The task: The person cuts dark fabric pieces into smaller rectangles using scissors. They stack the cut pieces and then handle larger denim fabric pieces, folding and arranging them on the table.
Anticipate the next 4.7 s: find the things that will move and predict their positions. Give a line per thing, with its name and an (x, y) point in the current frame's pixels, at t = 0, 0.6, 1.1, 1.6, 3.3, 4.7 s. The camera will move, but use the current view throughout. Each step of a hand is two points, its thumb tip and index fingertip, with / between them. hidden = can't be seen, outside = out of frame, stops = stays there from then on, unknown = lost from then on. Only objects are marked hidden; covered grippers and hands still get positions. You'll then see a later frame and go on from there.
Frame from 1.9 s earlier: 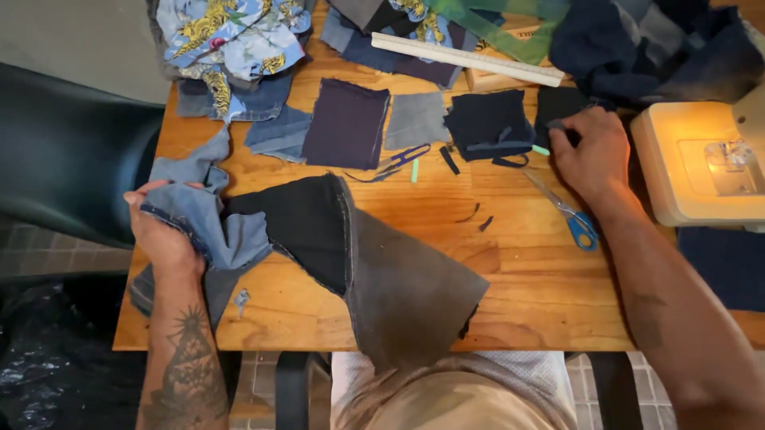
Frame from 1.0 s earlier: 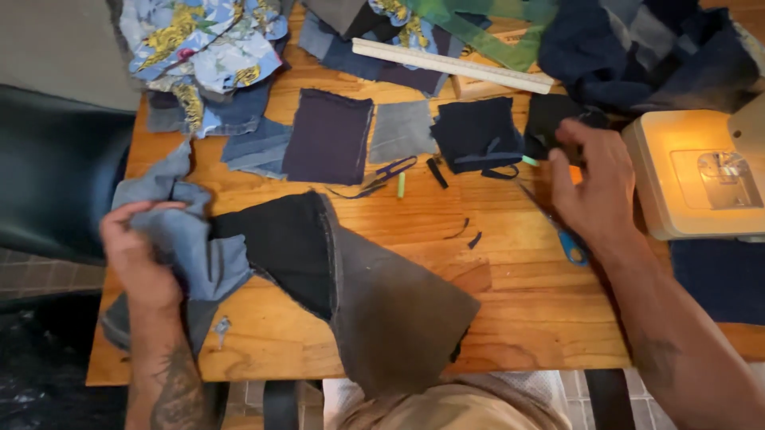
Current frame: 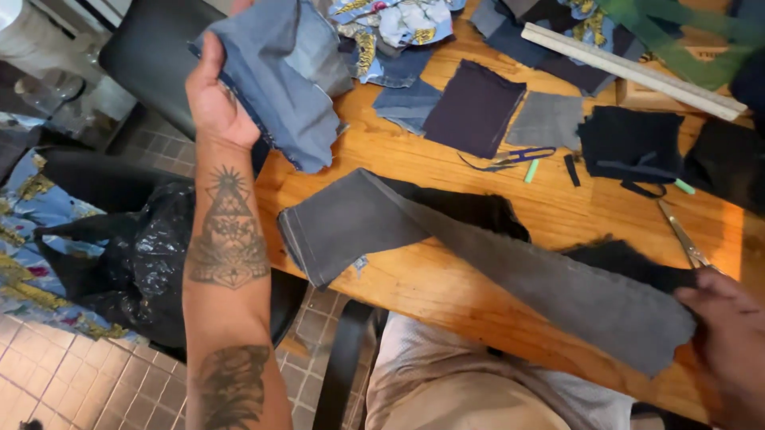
light blue denim strip: (281, 78) (344, 133) (344, 134) (344, 134) (400, 293) (530, 278)
long black and gray denim piece: (472, 239) (496, 255) (518, 272) (477, 242) (190, 164) (435, 144)
left hand: (209, 38)/(249, 7) (321, 108)/(291, 73) (413, 231)/(408, 230) (272, 216)/(286, 219) (231, 162)/(225, 123) (368, 192)/(369, 202)
right hand: (669, 323)/(681, 311) (695, 299)/(725, 304) (738, 289)/(746, 262) (652, 304)/(717, 258) (487, 275)/(450, 252) (746, 325)/(721, 310)

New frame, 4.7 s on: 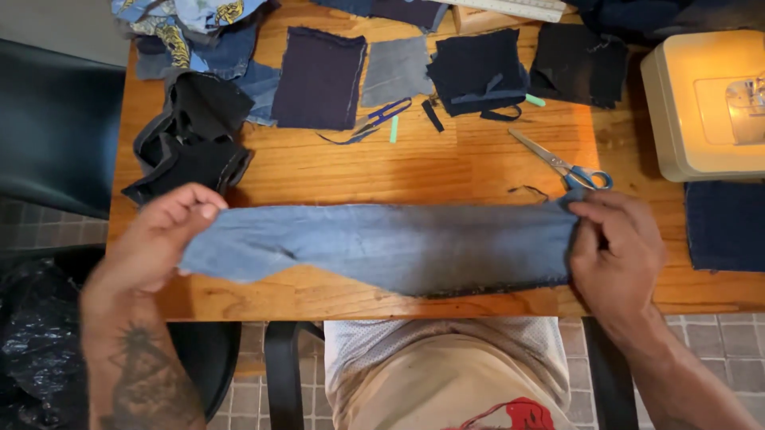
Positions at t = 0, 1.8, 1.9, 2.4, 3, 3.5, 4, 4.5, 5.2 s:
navy denim rectangle with gray reverse: (732, 225) (738, 218) (735, 224) (743, 256) (742, 256) (487, 161) (462, 230) (478, 239) (457, 251)
left hand: (217, 206)/(224, 216) (352, 245)/(334, 187) (350, 240)/(329, 182) (547, 298)/(539, 271) (662, 218)/(654, 217) (306, 149)/(314, 147) (355, 271)/(355, 263) (369, 291)/(364, 287) (359, 304)/(356, 296)
right hand: (597, 212)/(574, 206) (717, 239)/(753, 222) (696, 260)/(719, 238) (763, 287)/outside outside (658, 160)/(669, 159) (585, 288)/(574, 272) (594, 292)/(587, 280) (608, 284)/(576, 273)

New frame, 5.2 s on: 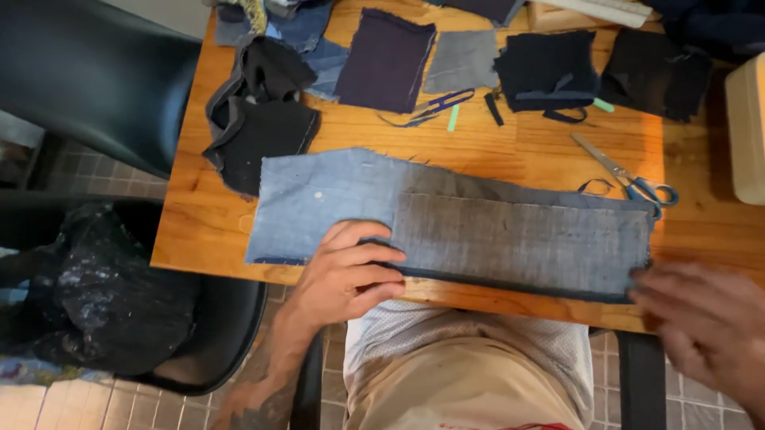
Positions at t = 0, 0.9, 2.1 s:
light blue denim strip: (388, 203) (393, 217) (481, 82)
navy denim rectangle with gray reverse: (520, 247) (520, 249) (473, 206)
left hand: (405, 289)/(401, 281) (343, 193)/(281, 176) outside
right hand: (665, 308)/(630, 292) (644, 211)/(634, 187) (510, 291)/(539, 232)

